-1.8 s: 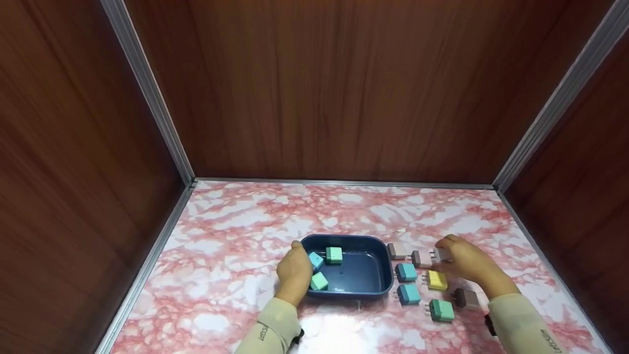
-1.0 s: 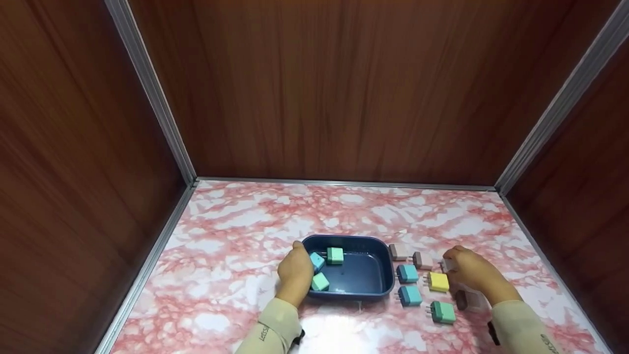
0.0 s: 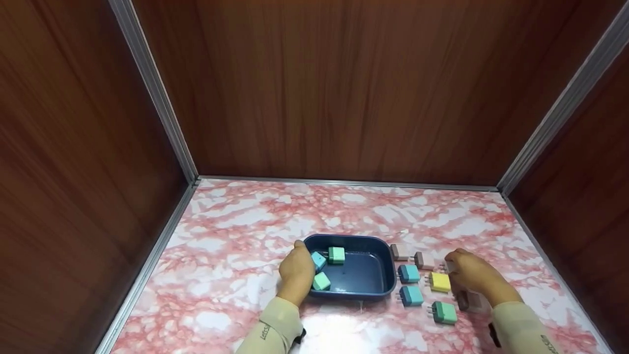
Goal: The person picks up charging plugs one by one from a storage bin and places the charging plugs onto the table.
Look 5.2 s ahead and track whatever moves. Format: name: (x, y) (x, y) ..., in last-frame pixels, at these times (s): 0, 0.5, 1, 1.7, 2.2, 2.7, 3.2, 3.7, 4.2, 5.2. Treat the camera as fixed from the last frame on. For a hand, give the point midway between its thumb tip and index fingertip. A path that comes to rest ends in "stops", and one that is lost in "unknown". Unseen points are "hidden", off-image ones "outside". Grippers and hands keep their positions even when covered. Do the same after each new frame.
right hand: (451, 266) (451, 266) (445, 249) (425, 247) (404, 242) (380, 243) (363, 246) (348, 250) (341, 251) (337, 250)

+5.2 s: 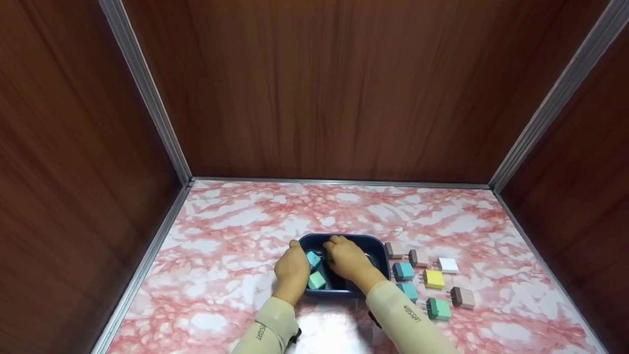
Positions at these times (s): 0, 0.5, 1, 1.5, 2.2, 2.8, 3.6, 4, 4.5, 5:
green charging plug: (327, 254) (328, 255) (333, 257) (341, 253) (347, 257) (353, 263) (382, 261) (393, 264) (406, 268) (422, 274)
right hand: (332, 249) (332, 252) (335, 252) (343, 249) (350, 254) (356, 259) (383, 257) (394, 259) (408, 265) (423, 271)

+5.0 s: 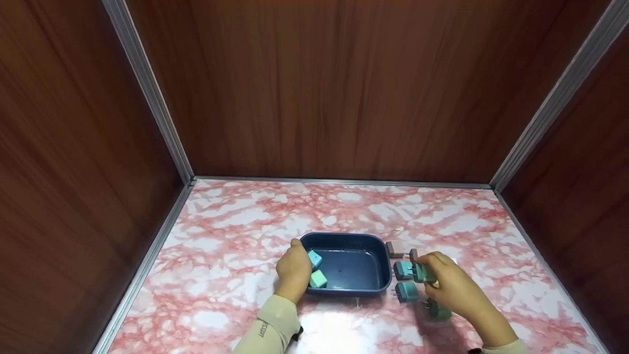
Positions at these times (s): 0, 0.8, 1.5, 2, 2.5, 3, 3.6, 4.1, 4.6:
green charging plug: (423, 272) (443, 286) (460, 300) (467, 308) (468, 315) stops
right hand: (424, 270) (443, 284) (459, 297) (466, 305) (468, 312) (470, 314) (471, 314) (470, 313) (467, 306)

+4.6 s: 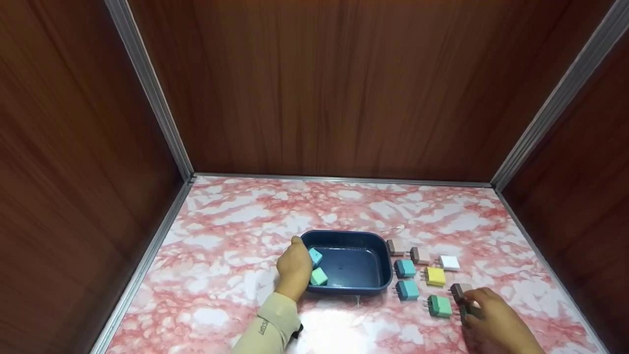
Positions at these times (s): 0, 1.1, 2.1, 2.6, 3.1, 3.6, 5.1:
right hand: (467, 304) (438, 275) (394, 258) (375, 256) (355, 255) (340, 259) (322, 274)

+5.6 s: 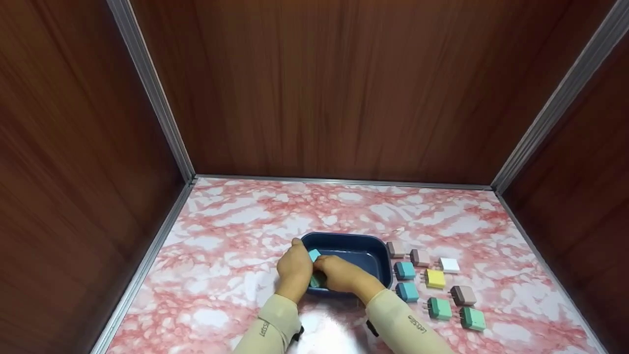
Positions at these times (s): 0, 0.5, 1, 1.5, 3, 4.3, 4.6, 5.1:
green charging plug: (317, 279) (319, 279) (326, 277) (335, 275) (361, 270) (393, 278) (403, 283) (411, 296)
right hand: (323, 274) (323, 274) (329, 274) (339, 272) (362, 267) (394, 276) (403, 280) (412, 293)

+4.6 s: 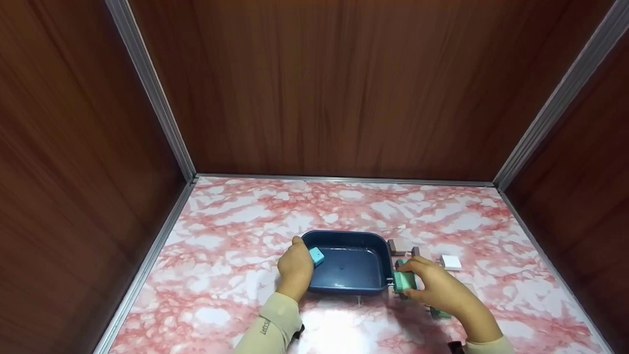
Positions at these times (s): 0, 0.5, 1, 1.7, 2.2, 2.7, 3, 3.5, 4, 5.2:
green charging plug: (404, 281) (412, 294) (416, 302) (413, 310) (411, 312) stops
right hand: (404, 278) (413, 291) (416, 301) (412, 309) (411, 311) (412, 312) (411, 313) (410, 309) (404, 295) (363, 268)

